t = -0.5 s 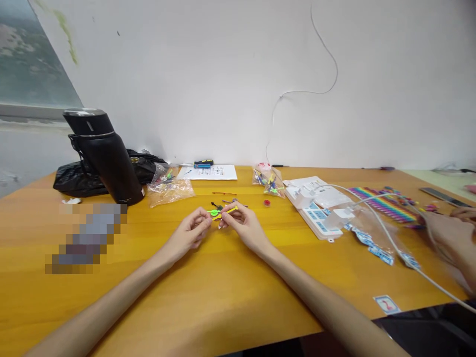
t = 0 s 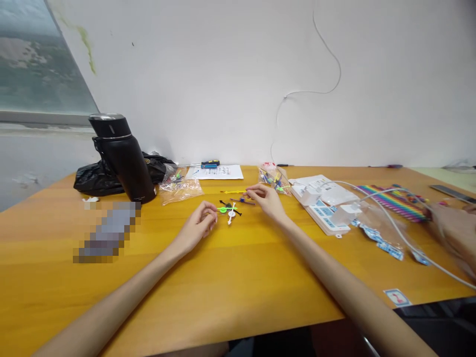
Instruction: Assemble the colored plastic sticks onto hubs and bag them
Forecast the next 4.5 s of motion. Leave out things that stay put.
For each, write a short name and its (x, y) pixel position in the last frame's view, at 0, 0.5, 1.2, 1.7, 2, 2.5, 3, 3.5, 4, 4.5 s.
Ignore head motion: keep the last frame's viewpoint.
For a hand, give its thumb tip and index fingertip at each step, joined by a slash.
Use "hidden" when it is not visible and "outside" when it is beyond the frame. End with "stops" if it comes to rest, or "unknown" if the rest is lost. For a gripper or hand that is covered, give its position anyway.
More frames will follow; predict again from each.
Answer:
yellow round hub: hidden hidden (221, 220) (225, 218) (226, 217) (227, 214) (242, 205) (240, 208) (278, 191) hidden
left hand: (217, 214)/(217, 212) (220, 220)/(222, 216) (223, 219)/(219, 210) (223, 217)/(221, 216) (225, 216)/(225, 219) (225, 215)/(228, 221) (220, 209)/(224, 220) (221, 210)/(225, 221) stops
right hand: (246, 191)/(246, 191) (240, 190)/(238, 190) (227, 223)/(223, 213) (224, 225)/(222, 216) (225, 221)/(228, 214) (227, 221)/(226, 211) (238, 210)/(247, 205) (237, 212)/(241, 207) (277, 194)/(278, 189) (275, 197)/(273, 192)

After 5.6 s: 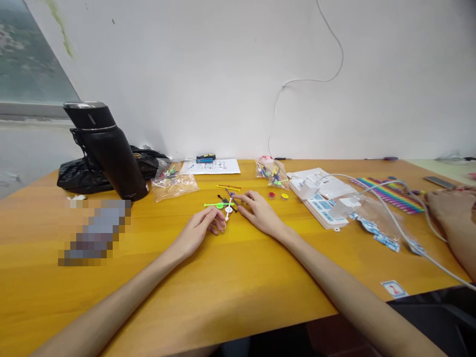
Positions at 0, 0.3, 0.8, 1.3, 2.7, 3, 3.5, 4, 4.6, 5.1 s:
blue plastic stick: (231, 195) (231, 195) (227, 200) (229, 194) hidden hidden hidden hidden (236, 225) (240, 209)
blue round hub: (232, 194) (233, 195) (229, 199) (229, 194) (230, 219) (226, 222) (228, 220) (227, 219) (224, 217) (211, 223)
left hand: (219, 209)/(224, 221) (219, 209)/(224, 221) (219, 208)/(223, 220) (220, 210)/(221, 205) (227, 220)/(225, 235) (226, 221)/(223, 237) (228, 222)/(224, 238) (227, 222)/(224, 237) (225, 216)/(230, 221) (221, 216)/(222, 212)
right hand: (239, 207)/(234, 200) (241, 207)/(237, 203) (243, 202)/(242, 204) (243, 197)/(244, 201) (225, 223)/(225, 227) (224, 224)/(226, 230) (225, 224)/(226, 230) (226, 222)/(226, 228) (224, 222)/(226, 219) (231, 208)/(229, 205)

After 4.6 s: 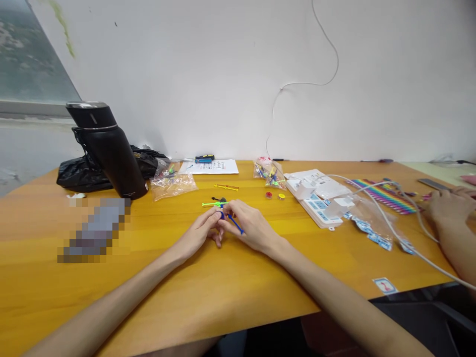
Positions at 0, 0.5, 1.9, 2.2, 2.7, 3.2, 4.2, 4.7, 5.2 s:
blue plastic stick: (234, 223) (238, 207) (223, 204) (224, 202) (221, 203) (234, 183) (229, 183) stops
blue round hub: (222, 215) (209, 221) hidden hidden hidden hidden (213, 201) (226, 206) (265, 196)
left hand: (223, 214)/(228, 219) (219, 215)/(220, 211) (211, 201)/(207, 205) (212, 201)/(207, 209) (211, 203)/(208, 203) (209, 216)/(215, 206) (210, 202)/(210, 199) (210, 200)/(215, 200) (211, 210)/(214, 208)
right hand: (222, 220)/(224, 218) (228, 207)/(227, 204) (238, 199)/(239, 211) (239, 199)/(242, 212) (239, 198)/(239, 209) (243, 186)/(244, 190) (219, 206)/(214, 200) (228, 211)/(228, 204) (258, 195)/(273, 200)

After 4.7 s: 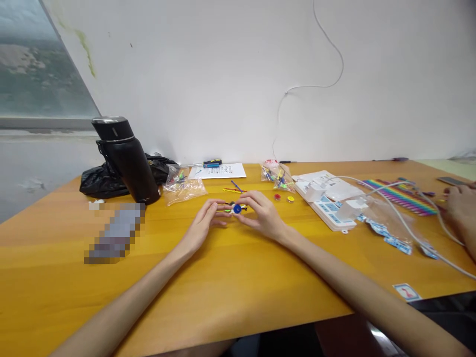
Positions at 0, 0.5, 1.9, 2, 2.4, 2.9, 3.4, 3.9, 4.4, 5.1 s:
blue round hub: (237, 209) (274, 199) (280, 194) stops
white plastic stick: (236, 209) (236, 209) (236, 209) (236, 209) (236, 209) (232, 216) (233, 217) (235, 215) (233, 227) (238, 235)
white round hub: (236, 211) (236, 211) (236, 211) (236, 211) (236, 211) (233, 218) (234, 221) (235, 220) (231, 228) (229, 227)
left hand: (219, 204)/(224, 203) (220, 214)/(223, 211) (222, 217)/(227, 214) (221, 217)/(227, 214) (218, 216)/(227, 212) (226, 221)/(229, 220) (233, 218)/(231, 213) (238, 225)/(240, 225) (237, 227)/(234, 232) (237, 228)/(235, 239)
right hand: (237, 214)/(237, 207) (266, 197)/(281, 202) (282, 195)/(281, 194) (282, 195)/(281, 195) (278, 193)/(273, 193) (247, 218)/(244, 213) (237, 225)/(235, 222) (240, 223)/(231, 217) (236, 232)/(235, 225) (235, 231)/(238, 233)

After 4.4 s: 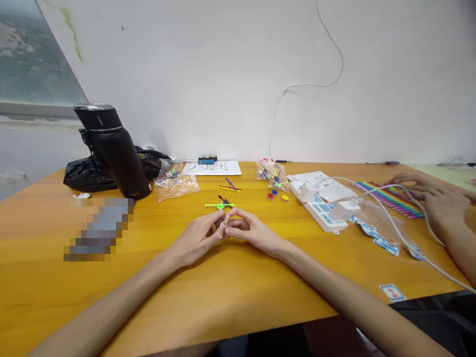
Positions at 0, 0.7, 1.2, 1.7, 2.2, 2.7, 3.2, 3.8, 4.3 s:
white plastic stick: (224, 226) (229, 234) (233, 241) (227, 211) (222, 208) (224, 205) (226, 202) stops
white round hub: (223, 227) (221, 226) (220, 225) (211, 233) (206, 228) (200, 223) stops
left hand: (229, 227)/(226, 231) (229, 227)/(227, 238) (223, 218)/(222, 233) (224, 219)/(226, 217) (216, 203)/(213, 209) (213, 201)/(212, 204) (212, 200)/(212, 200) stops
right hand: (228, 231)/(228, 224) (227, 230)/(230, 232) (227, 234)/(229, 241) (231, 215)/(233, 214) (237, 208)/(234, 209) (238, 206)/(239, 208) (241, 203)/(240, 202) (244, 199)/(242, 198) (247, 200)/(246, 197)

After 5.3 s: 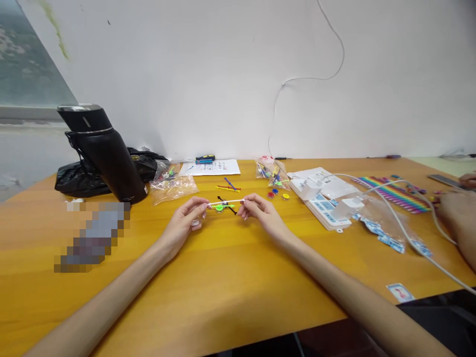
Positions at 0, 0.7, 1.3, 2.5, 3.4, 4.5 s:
white plastic stick: (225, 202) (232, 198) (227, 188) stops
white round hub: (196, 224) (195, 229) (206, 222) (223, 220) (266, 184) (263, 191)
left hand: (208, 206)/(208, 205) (210, 211)/(211, 210) (211, 222)/(212, 212) (216, 214)/(227, 211) (208, 209)/(213, 211) (205, 221)/(214, 211)
right hand: (244, 201)/(243, 205) (246, 199)/(248, 198) (240, 185)/(242, 184) (222, 225)/(221, 216) (266, 187)/(265, 184) (231, 213)/(232, 214)

